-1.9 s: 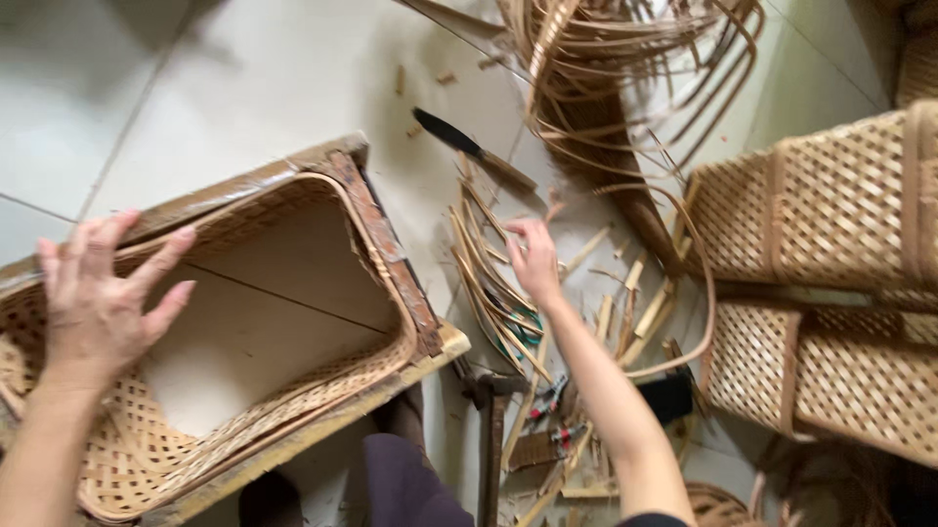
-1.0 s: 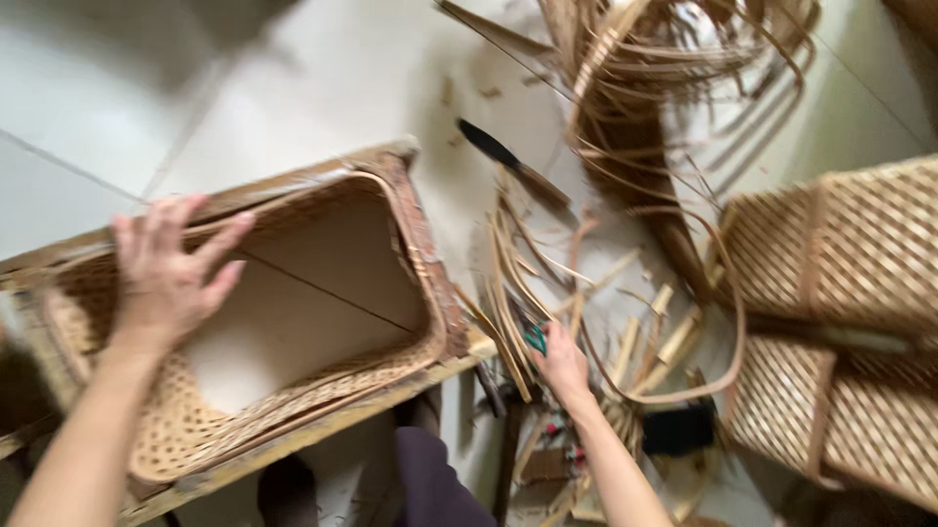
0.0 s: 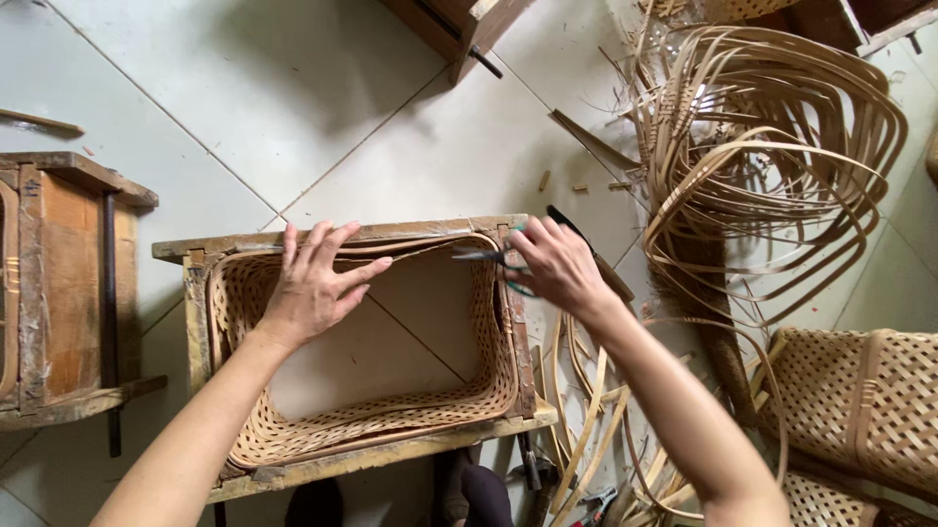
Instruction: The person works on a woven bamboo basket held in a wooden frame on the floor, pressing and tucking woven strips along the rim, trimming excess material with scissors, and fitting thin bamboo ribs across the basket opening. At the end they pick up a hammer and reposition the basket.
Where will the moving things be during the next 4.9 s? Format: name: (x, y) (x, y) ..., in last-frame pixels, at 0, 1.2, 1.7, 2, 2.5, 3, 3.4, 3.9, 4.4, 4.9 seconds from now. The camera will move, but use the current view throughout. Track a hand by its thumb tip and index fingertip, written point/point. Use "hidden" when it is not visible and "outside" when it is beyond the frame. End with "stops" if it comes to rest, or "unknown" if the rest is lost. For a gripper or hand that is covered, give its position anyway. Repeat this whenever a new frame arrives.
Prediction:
green-handled scissors: (501, 258) (476, 242) (478, 238) (456, 245) (457, 245) (436, 257) (446, 244) (439, 249) (442, 245) (421, 249)
left hand: (366, 291)/(390, 263) (369, 289)/(394, 263) (369, 289)/(393, 263) (369, 288)/(392, 265) (361, 282)/(383, 257) (338, 284)/(364, 258) (342, 286)/(365, 262) (336, 280)/(357, 255) (330, 285)/(352, 262) (305, 272)/(326, 254)
right hand: (504, 278)/(521, 245) (481, 252)/(483, 227) (486, 257)/(494, 222) (465, 263)/(472, 223) (465, 259)/(466, 228) (442, 275)/(451, 238) (456, 263)/(461, 226) (451, 263)/(460, 233) (446, 266)/(457, 230) (432, 255)/(434, 234)

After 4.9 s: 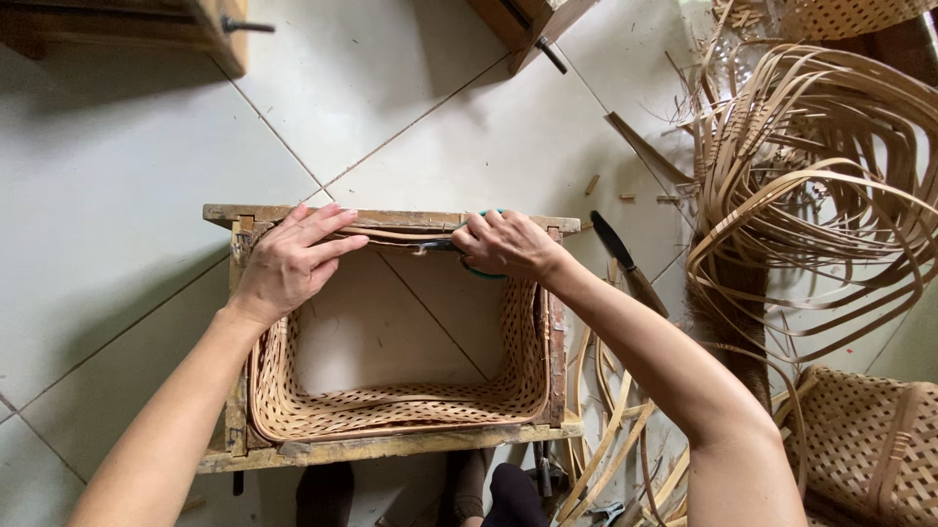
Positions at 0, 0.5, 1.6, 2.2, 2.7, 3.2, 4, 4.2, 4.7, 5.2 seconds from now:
green-handled scissors: (460, 244) (449, 242) (438, 244) (436, 244) (441, 243) (430, 244) (391, 241) (415, 239) (402, 240) (390, 241)
left hand: (342, 254)/(366, 239) (343, 258)/(367, 240) (334, 250)/(358, 236) (335, 248)/(358, 237) (335, 247)/(358, 237) (332, 245)/(352, 235) (321, 239)/(337, 231) (321, 236)/(335, 230) (312, 229)/(328, 218) (316, 222)/(316, 204)
right hand: (467, 251)/(473, 230) (456, 256)/(461, 224) (443, 263)/(444, 225) (447, 252)/(449, 218) (451, 257)/(452, 224) (440, 258)/(446, 226) (404, 256)/(406, 221) (423, 256)/(429, 219) (415, 248)/(420, 221) (400, 247)/(403, 221)

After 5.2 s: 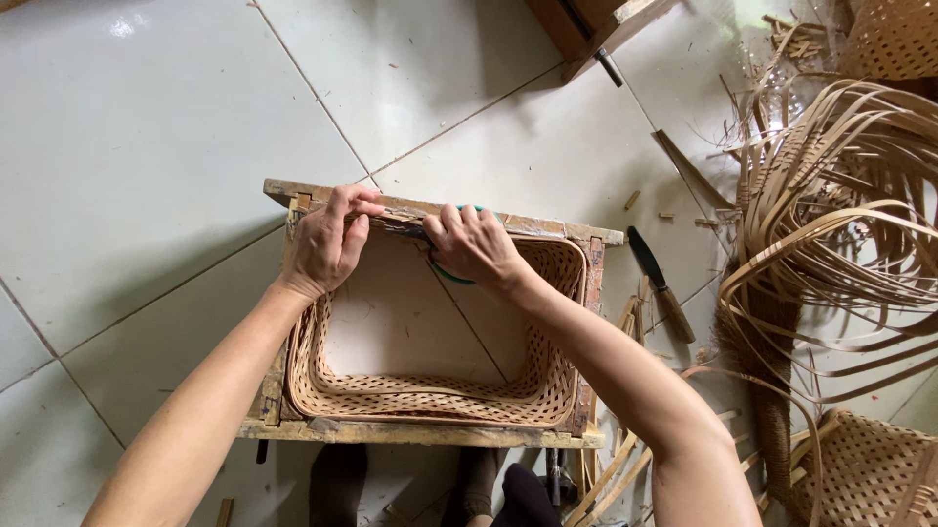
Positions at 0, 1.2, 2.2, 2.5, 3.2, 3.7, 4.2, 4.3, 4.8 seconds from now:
green-handled scissors: (431, 239) (602, 380) stops
bamboo rim hoop: hidden hidden hidden hidden hidden (857, 303) (849, 385) (827, 394) (526, 302)
left hand: (363, 213)/(365, 195) (438, 434)/(446, 417) (438, 409)/(429, 400) (423, 425)/(421, 411) (387, 457)/(399, 425) (370, 441)/(378, 419) (432, 449)/(439, 411) (466, 429)/(476, 394) (373, 345)/(374, 311)
right hand: (435, 246)/(442, 220) (613, 374)/(622, 365) (445, 416)/(446, 399) (442, 427)/(438, 411) (449, 444)/(443, 429) (713, 334)/(739, 325) (692, 393)/(697, 381) (652, 376)/(653, 363) (466, 423)/(429, 383)

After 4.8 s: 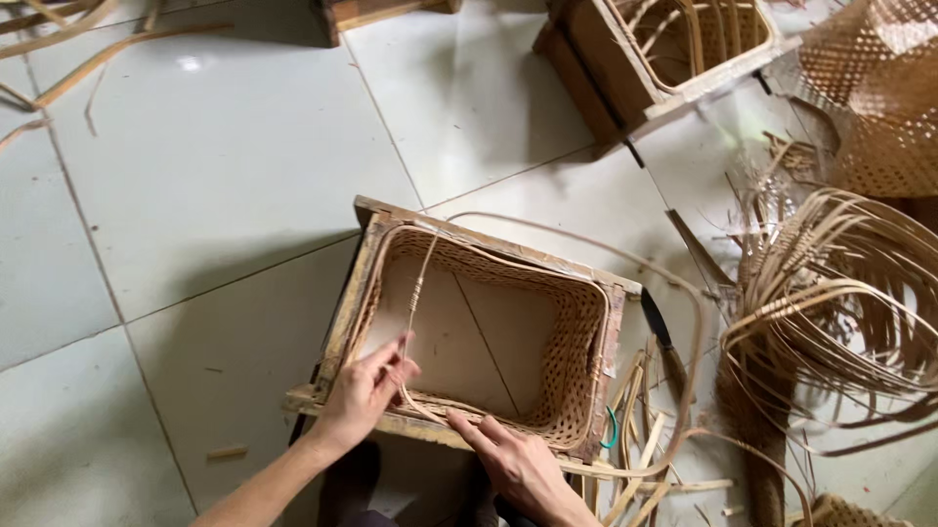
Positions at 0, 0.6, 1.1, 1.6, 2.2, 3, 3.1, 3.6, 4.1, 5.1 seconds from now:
bamboo rim hoop: (550, 344) (527, 347) (546, 346) (593, 370) (583, 370) (510, 339) (506, 334) (500, 325) (497, 325) (490, 328)
left hand: (409, 364)/(413, 334) (356, 340)/(340, 326) (372, 342)/(367, 339) (411, 409)/(410, 410) (87, 329)/(79, 309) (369, 431)/(370, 388) (371, 432)/(369, 389) (377, 445)/(371, 387) (371, 447)/(374, 385) (361, 444)/(361, 399)
right hand: (482, 450)/(455, 405) (453, 439)/(423, 398) (465, 417)/(446, 383) (503, 408)/(498, 374) (494, 423)/(484, 386) (435, 428)/(399, 397) (431, 424)/(396, 395) (422, 417)/(399, 401) (424, 418)/(401, 402) (439, 414)/(418, 392)

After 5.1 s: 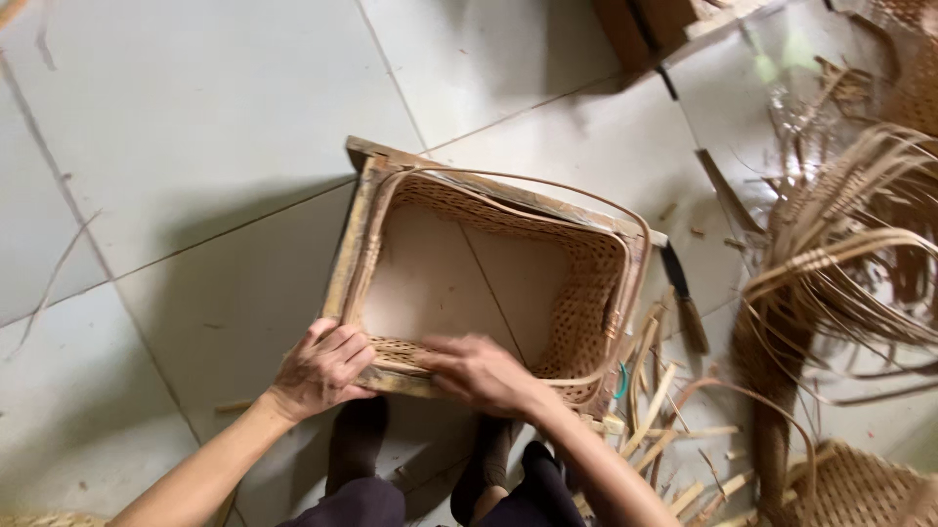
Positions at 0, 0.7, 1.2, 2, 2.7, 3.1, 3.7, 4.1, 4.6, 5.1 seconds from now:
bamboo rim hoop: (501, 278) (476, 276) (473, 286) (492, 293) (483, 310) (477, 320) (478, 332) (480, 333) (467, 342) (467, 337)
left hand: (370, 396)/(367, 352) (363, 406)/(356, 360) (366, 407)/(358, 360) (386, 404)/(385, 360) (377, 426)/(376, 380) (380, 437)/(367, 389) (375, 253)/(349, 245) (380, 253)/(353, 245) (494, 282)/(513, 271) (500, 283)/(505, 285)
right hand: (448, 367)/(426, 345) (614, 259)/(624, 262) (598, 325)/(616, 336) (594, 420)/(585, 392) (602, 454)/(598, 416) (519, 227)/(507, 213) (497, 287)/(496, 278) (491, 278)/(490, 272) (583, 323)/(604, 308) (607, 353)/(627, 350)

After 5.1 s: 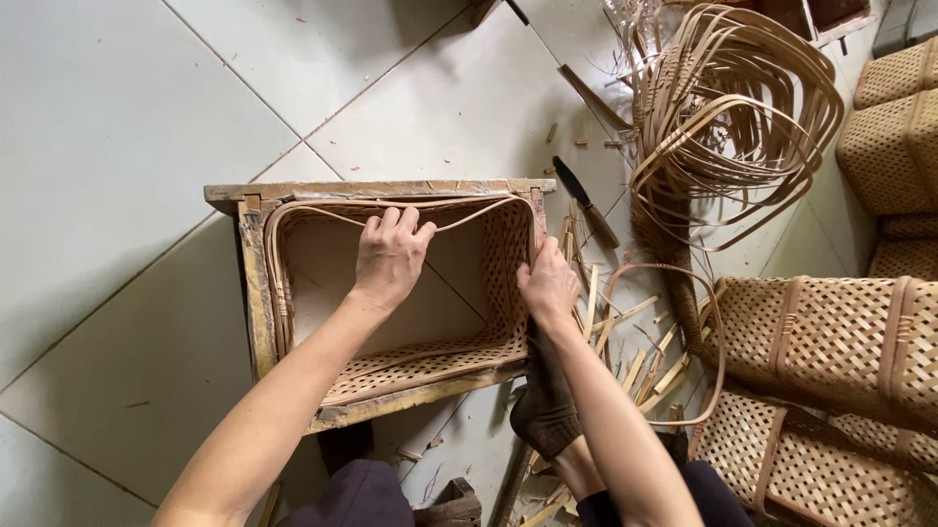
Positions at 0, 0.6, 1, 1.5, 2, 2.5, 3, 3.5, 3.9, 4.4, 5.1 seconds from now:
bamboo rim hoop: (403, 296) (391, 303) (395, 296) (403, 301) (407, 292) (403, 293) (400, 300) (398, 301) (384, 313) (392, 306) (405, 291)
left hand: (415, 235)/(420, 235) (409, 247)/(410, 248) (425, 244)/(417, 242) (428, 240)/(423, 213) (449, 234)/(402, 177) (444, 234)/(399, 183) (441, 230)/(402, 192) (435, 229)/(402, 192) (434, 380)/(434, 367) (429, 372)/(428, 361) (292, 390)/(286, 389)
right hand: (528, 265)/(544, 256) (527, 255)/(523, 258) (536, 265)/(546, 264) (529, 371)/(522, 347) (395, 397)/(407, 375) (385, 393)/(399, 374) (378, 388)/(390, 368) (392, 387)/(403, 366) (515, 364)/(518, 355) (514, 361)/(522, 346) (408, 370)/(397, 362)

